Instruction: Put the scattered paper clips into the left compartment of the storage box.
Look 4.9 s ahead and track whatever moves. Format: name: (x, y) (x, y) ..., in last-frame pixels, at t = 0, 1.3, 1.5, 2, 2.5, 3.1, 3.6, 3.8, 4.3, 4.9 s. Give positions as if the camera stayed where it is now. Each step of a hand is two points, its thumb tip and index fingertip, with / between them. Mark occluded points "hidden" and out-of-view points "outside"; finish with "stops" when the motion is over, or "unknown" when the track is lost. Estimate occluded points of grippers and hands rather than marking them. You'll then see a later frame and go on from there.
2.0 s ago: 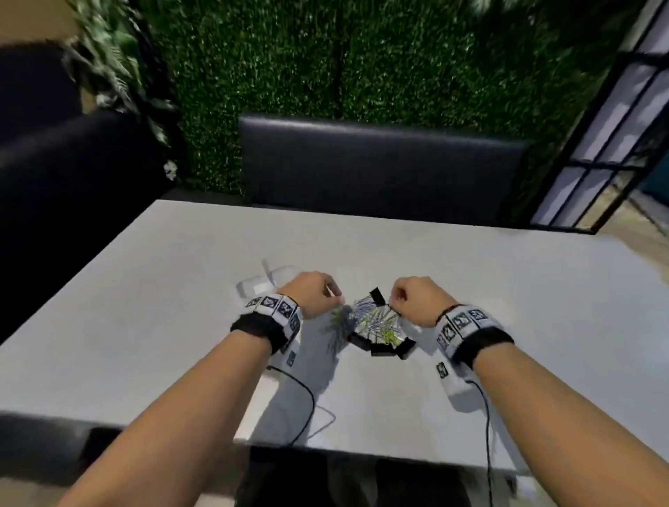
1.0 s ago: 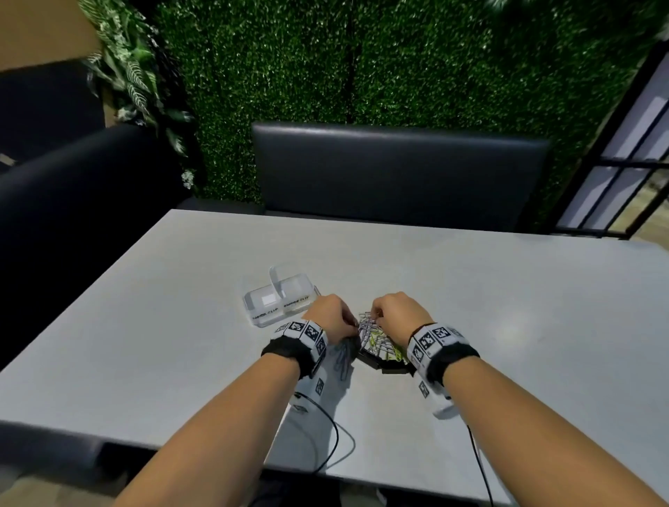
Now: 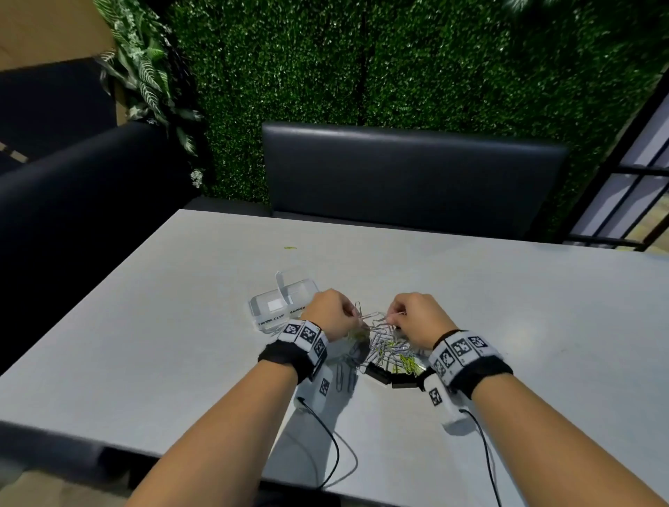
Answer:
black binder clip: (378, 373) (378, 373) (378, 373) (378, 373) (378, 373) (378, 373) (378, 373) (378, 373) (382, 373) (329, 326)
black binder clip: (403, 381) (403, 381) (403, 381) (403, 381) (403, 381) (403, 381) (403, 381) (403, 381) (406, 383) (412, 340)
left hand: (358, 319)/(356, 322) (257, 289)/(254, 285) (255, 291)/(256, 288) (255, 289)/(247, 275) (239, 270)/(243, 259) (245, 273)/(245, 263) (273, 283)/(255, 264) (369, 356)/(367, 345) (384, 384)/(385, 364) (336, 334)/(328, 323)
right hand: (390, 318)/(390, 322) (304, 287)/(304, 279) (302, 286)/(308, 294) (270, 290)/(283, 307) (297, 245)/(291, 247) (319, 267)/(319, 269) (361, 318)/(358, 325) (396, 347)/(403, 347) (406, 395)/(402, 379) (408, 354)/(412, 352)

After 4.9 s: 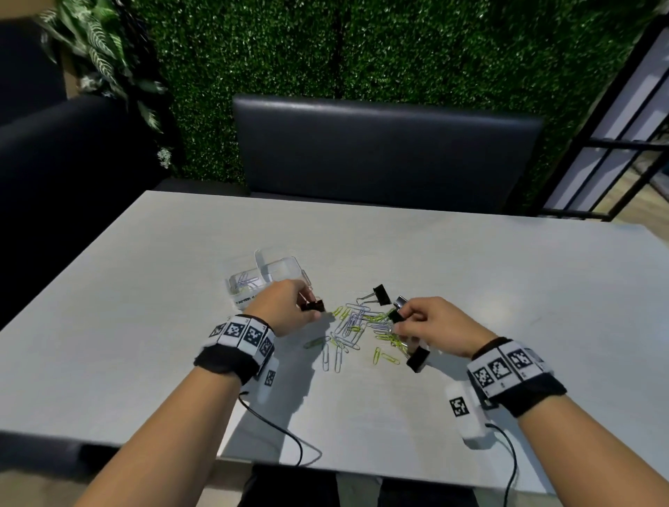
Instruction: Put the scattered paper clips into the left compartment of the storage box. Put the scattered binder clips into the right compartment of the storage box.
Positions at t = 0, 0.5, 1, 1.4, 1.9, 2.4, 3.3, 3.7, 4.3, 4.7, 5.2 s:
black binder clip: (380, 295) (380, 295) (380, 295) (380, 295) (380, 295) (380, 295) (381, 295) (373, 306) (348, 276) stops
black binder clip: (396, 316) (425, 319) (450, 322) stops
black binder clip: (417, 359) (417, 359) (417, 359) (417, 359) (417, 359) (417, 359) (417, 359) (417, 359) (417, 359) (428, 357) (439, 358)
black binder clip: (401, 303) (401, 303) (401, 303) (401, 303) (401, 303) (401, 303) (403, 303) (423, 286) stops
bunch of colored paper clips: (358, 329) (358, 329) (371, 320) (376, 326) stops
left hand: (320, 314)/(312, 303) (338, 306)/(326, 300) (354, 325)/(354, 323) (355, 314)/(355, 315) (318, 286)/(322, 285) (229, 264)/(231, 269) (380, 304)/(390, 288) (369, 300)/(369, 297) (351, 272)/(345, 264) (353, 314)/(346, 309) (364, 333)/(356, 327)
right hand: (392, 329)/(396, 327) (429, 315)/(436, 311) (389, 330)/(383, 328) (397, 317)/(394, 322) (351, 281)/(351, 281) (247, 264)/(249, 266) (413, 315)/(394, 295) (427, 299)/(421, 280) (411, 304)/(394, 302) (423, 368)/(425, 345) (404, 322)/(385, 313)

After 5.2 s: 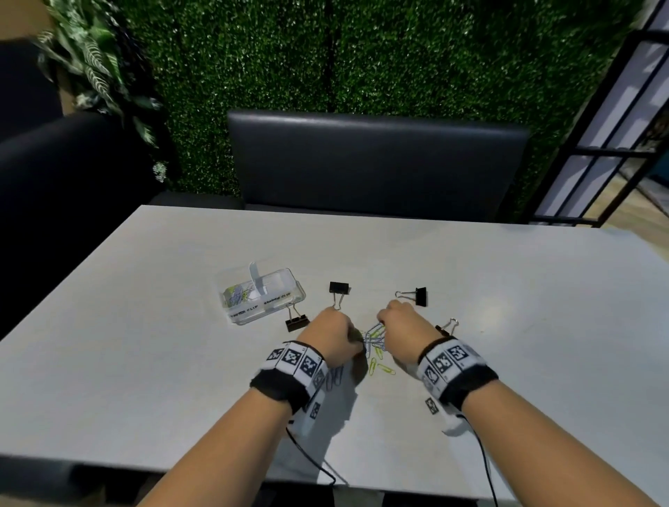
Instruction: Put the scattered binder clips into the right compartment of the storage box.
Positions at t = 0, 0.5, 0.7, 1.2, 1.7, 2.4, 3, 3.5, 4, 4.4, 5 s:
black binder clip: (434, 368) (446, 369) (437, 364) (456, 357) (474, 359) (474, 359) (474, 359) (474, 359) hidden hidden hidden
left hand: (359, 344)/(351, 338) (335, 377)/(327, 340) (365, 367)/(360, 332) (373, 362)/(366, 325) (361, 373)/(352, 324) (357, 340)/(352, 334) (313, 294)/(307, 299) (219, 276)/(222, 281) (342, 327)/(349, 326) (354, 392)/(333, 332) (345, 336)/(351, 337)
right hand: (399, 332)/(380, 323) (438, 386)/(432, 352) (430, 377)/(423, 334) (450, 373)/(450, 342) (400, 345)/(394, 335) (395, 332)/(386, 336) (346, 290)/(347, 291) (246, 280)/(247, 281) (402, 324)/(377, 318) (396, 377)/(392, 322) (389, 338)/(391, 336)

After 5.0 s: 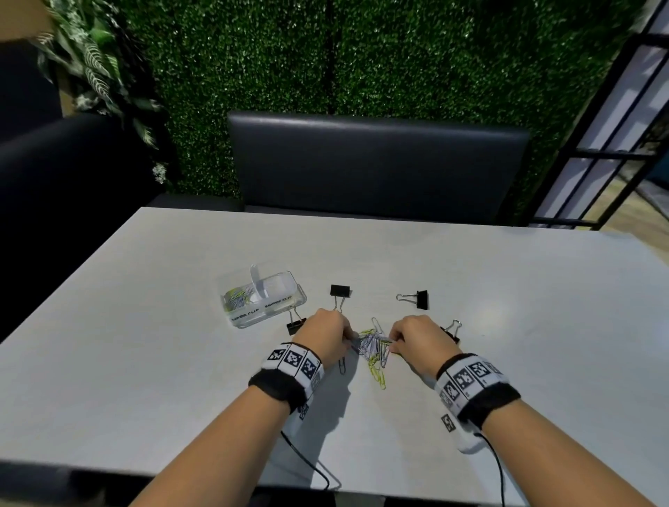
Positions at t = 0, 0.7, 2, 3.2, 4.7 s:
left hand: (346, 339)/(352, 341) (327, 317)/(330, 321) (316, 315)/(328, 311) (365, 369)/(362, 335) (235, 283)/(234, 283)
right hand: (390, 341)/(392, 340) (380, 316)/(381, 316) (377, 298)/(366, 303) (373, 371)/(382, 346) (285, 276)/(283, 277)

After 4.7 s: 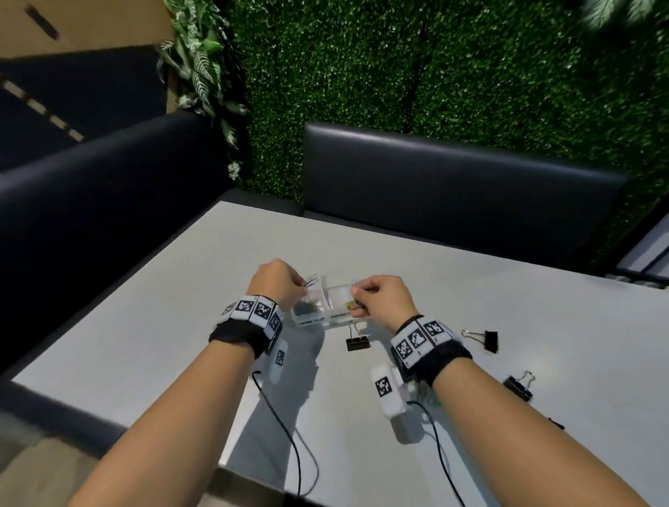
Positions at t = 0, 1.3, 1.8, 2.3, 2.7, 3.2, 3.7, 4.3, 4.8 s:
bunch of colored paper clips: hidden (432, 388) (429, 380) (429, 346) (314, 276) (325, 291) (306, 301) stops
left hand: (305, 289)/(303, 289) (432, 420)/(418, 379) (413, 382)/(417, 380) (404, 348)/(399, 345) (318, 275)/(312, 276) (318, 276)/(322, 273) (424, 394)/(417, 376) (400, 377)/(402, 369) (320, 300)/(327, 306)
right hand: (355, 291)/(353, 292) (442, 411)/(436, 373) (444, 384)/(447, 384) (440, 356)/(442, 363) (357, 298)/(358, 304) (337, 295)/(336, 296) (448, 370)/(456, 372) (435, 372)/(450, 387) (385, 317)/(383, 320)

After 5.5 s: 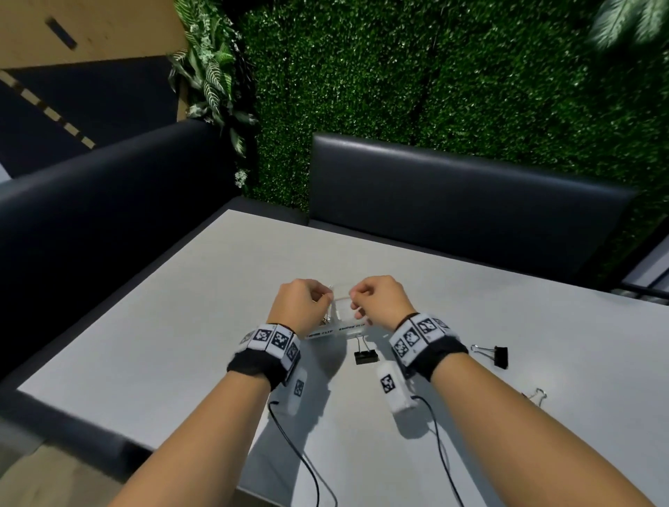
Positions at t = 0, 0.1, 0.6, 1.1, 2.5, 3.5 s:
black binder clip: hidden hidden (408, 327) (413, 317) (346, 311) hidden
black binder clip: (366, 356) (366, 356) (375, 356) (361, 277) (340, 311) hidden
black binder clip: hidden hidden hidden hidden (570, 437) (425, 315)
black binder clip: (500, 356) (500, 356) (500, 356) (500, 356) (496, 360) (356, 278)
left hand: (330, 294)/(331, 297) (358, 316)/(357, 318) (373, 361)/(378, 350) (364, 280)/(364, 273) (500, 367)/(506, 362) (371, 280)/(365, 278)
right hand: (357, 295)/(351, 300) (388, 301)/(381, 306) (392, 339)/(403, 316) (405, 325)/(406, 319) (565, 448)/(566, 434) (410, 320)/(426, 327)

